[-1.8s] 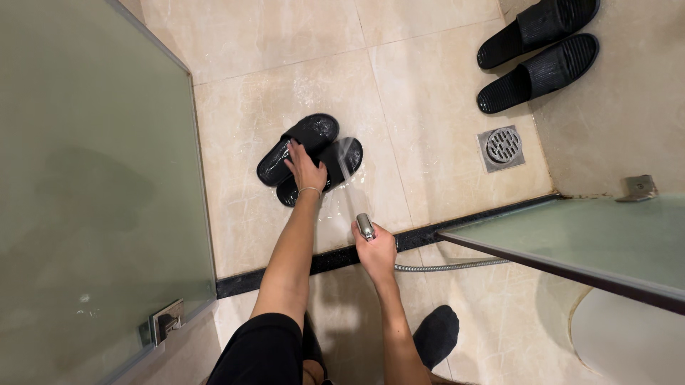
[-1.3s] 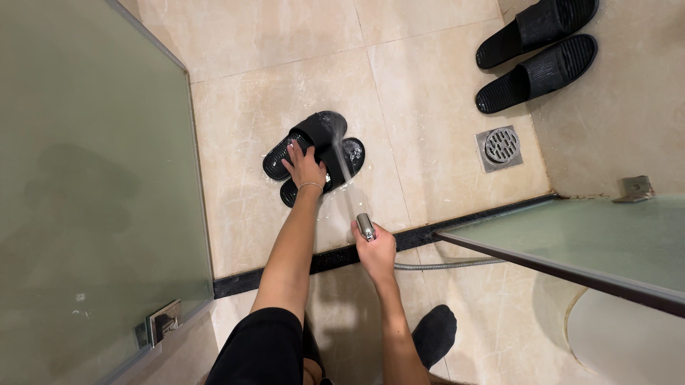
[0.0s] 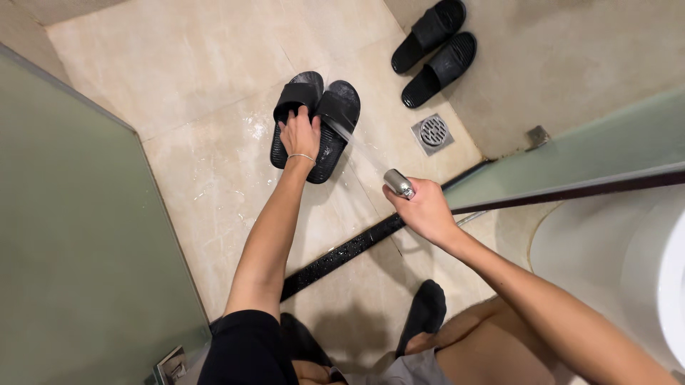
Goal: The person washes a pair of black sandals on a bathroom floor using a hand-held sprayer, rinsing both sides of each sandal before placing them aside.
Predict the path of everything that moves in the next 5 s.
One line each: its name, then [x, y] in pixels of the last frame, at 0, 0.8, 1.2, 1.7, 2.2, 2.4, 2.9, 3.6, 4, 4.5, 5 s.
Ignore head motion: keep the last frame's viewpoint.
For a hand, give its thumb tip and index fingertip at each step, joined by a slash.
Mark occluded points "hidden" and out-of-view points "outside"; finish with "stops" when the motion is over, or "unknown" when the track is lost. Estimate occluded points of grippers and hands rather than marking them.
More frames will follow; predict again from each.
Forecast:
pair of black sandals: [316, 126] [310, 116] [310, 112] [304, 121] [303, 127] [302, 128] [305, 115] [298, 109] stops
chrome hand-held sprayer: [400, 185] [397, 179] [395, 186] [394, 187] [393, 184] [389, 189] [400, 178] [385, 189] [396, 178] [388, 193] [383, 198]
left hand: [316, 117]/[305, 108] [301, 104]/[294, 116] [298, 103]/[292, 118] [308, 110]/[291, 114] [314, 115]/[295, 119] [313, 117]/[293, 120] [291, 107]/[288, 121] [292, 107]/[301, 110] [289, 103]/[303, 100] [285, 107]/[299, 102] [288, 113]/[304, 108]
right hand: [384, 187]/[398, 200] [381, 185]/[397, 200] [379, 191]/[393, 204] [378, 192]/[393, 205] [379, 188]/[395, 203] [375, 194]/[386, 206] [384, 185]/[400, 199] [374, 197]/[386, 204] [382, 183]/[397, 198] [375, 200]/[394, 210] [370, 206]/[379, 211]

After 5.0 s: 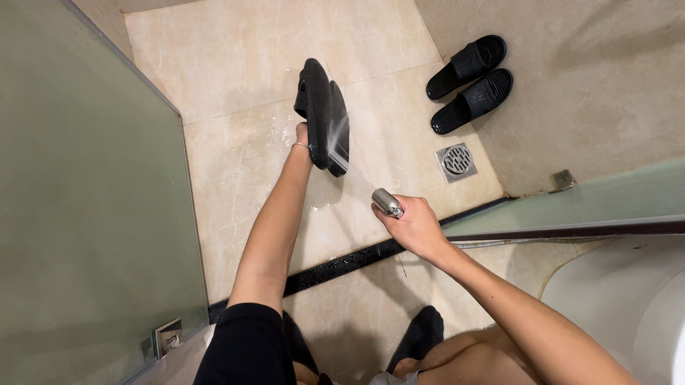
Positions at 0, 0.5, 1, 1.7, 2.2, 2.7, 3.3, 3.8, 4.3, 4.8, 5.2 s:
pair of black sandals: [322, 118] [325, 125] [325, 126] [323, 125] [324, 126] [321, 127] [320, 123] [316, 121] [315, 117] [328, 122] [314, 131]
chrome hand-held sprayer: [389, 204] [393, 200] [404, 190] [395, 196] [399, 193] [399, 192] [394, 195] [393, 196] [390, 199] [395, 195] [397, 193]
left hand: [314, 118]/[329, 116] [328, 123]/[327, 131] [329, 123]/[327, 131] [325, 124]/[324, 132] [325, 123]/[324, 132] [323, 124]/[322, 134] [320, 123]/[320, 130] [317, 116]/[318, 126] [312, 114]/[317, 122] [321, 117]/[312, 120] [322, 123]/[313, 123]
right hand: [375, 209]/[384, 216] [378, 203]/[391, 216] [387, 191]/[400, 209] [379, 198]/[393, 213] [383, 196]/[395, 211] [383, 195]/[397, 211] [382, 200]/[393, 211] [382, 202]/[396, 214] [379, 204]/[391, 214] [383, 197]/[393, 208] [385, 195]/[393, 205]

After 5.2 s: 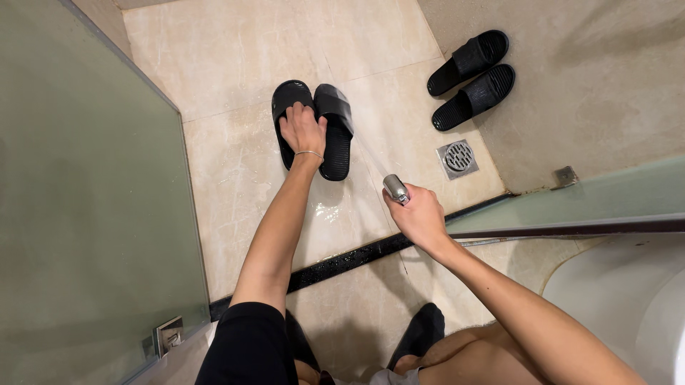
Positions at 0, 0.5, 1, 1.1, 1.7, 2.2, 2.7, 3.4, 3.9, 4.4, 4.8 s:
pair of black sandals: [314, 128] [319, 110] [325, 117] [326, 123] [319, 125] [313, 130] [304, 130] [305, 130] [321, 129] [337, 116] [335, 113]
chrome hand-held sprayer: [397, 190] [389, 198] [403, 189] [404, 187] [403, 186] [407, 185] [408, 183] [422, 178] [428, 175] [405, 185] [416, 176]
left hand: [322, 120]/[313, 120] [321, 116]/[316, 110] [328, 125]/[328, 114] [330, 126]/[330, 117] [325, 125]/[323, 118] [320, 129]/[317, 123] [308, 129]/[304, 121] [307, 131]/[302, 123] [315, 129]/[309, 121] [322, 120]/[317, 111] [326, 122]/[319, 115]
right hand: [385, 193]/[393, 203] [378, 202]/[386, 209] [387, 189]/[399, 205] [389, 186]/[403, 203] [389, 190]/[402, 205] [391, 187]/[404, 204] [393, 184]/[408, 203] [408, 173]/[416, 195] [413, 169]/[419, 191] [393, 187]/[400, 201] [402, 177]/[413, 196]

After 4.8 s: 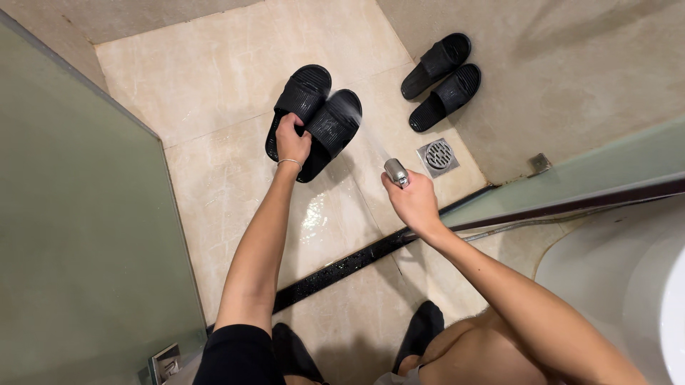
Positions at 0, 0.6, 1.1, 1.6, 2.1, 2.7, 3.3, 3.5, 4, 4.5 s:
pair of black sandals: [315, 122] [314, 134] [304, 142] [319, 152] [312, 152] [306, 145] [296, 115] [304, 111] [303, 104] [301, 103]
chrome hand-held sprayer: [397, 173] [395, 174] [379, 188] [373, 193] [380, 187] [377, 191] [366, 200] [365, 200] [373, 199] [397, 186]
left hand: [307, 132]/[299, 125] [309, 140]/[306, 131] [307, 148]/[313, 135] [329, 145]/[328, 145] [315, 150]/[322, 143] [306, 147]/[308, 138] [290, 131]/[286, 129] [297, 128]/[293, 125] [293, 120]/[289, 117] [294, 119]/[289, 117]
right hand: [384, 176]/[396, 193] [380, 176]/[390, 191] [365, 193]/[380, 207] [359, 198]/[375, 209] [367, 192]/[380, 205] [364, 195]/[380, 209] [355, 207]/[371, 218] [355, 205]/[370, 215] [366, 207]/[376, 216] [387, 190]/[394, 204]

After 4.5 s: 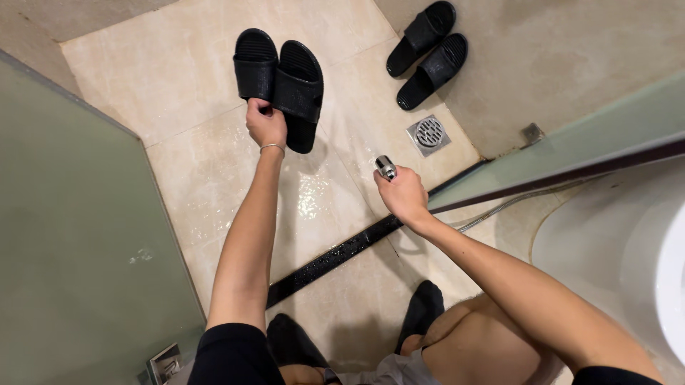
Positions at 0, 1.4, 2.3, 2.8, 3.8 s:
pair of black sandals: [279, 90] [330, 36] [353, 3] [365, 7] [364, 14]
chrome hand-held sprayer: [386, 169] [395, 179] [372, 133] [392, 152] [365, 138]
left hand: [274, 107]/[269, 106] [308, 55]/[302, 50] [343, 26]/[341, 21] [356, 27]/[354, 21] [342, 102]/[339, 90]
right hand: [376, 174]/[385, 188] [378, 180]/[382, 195] [361, 129]/[363, 141] [381, 144]/[378, 154] [352, 131]/[360, 147]

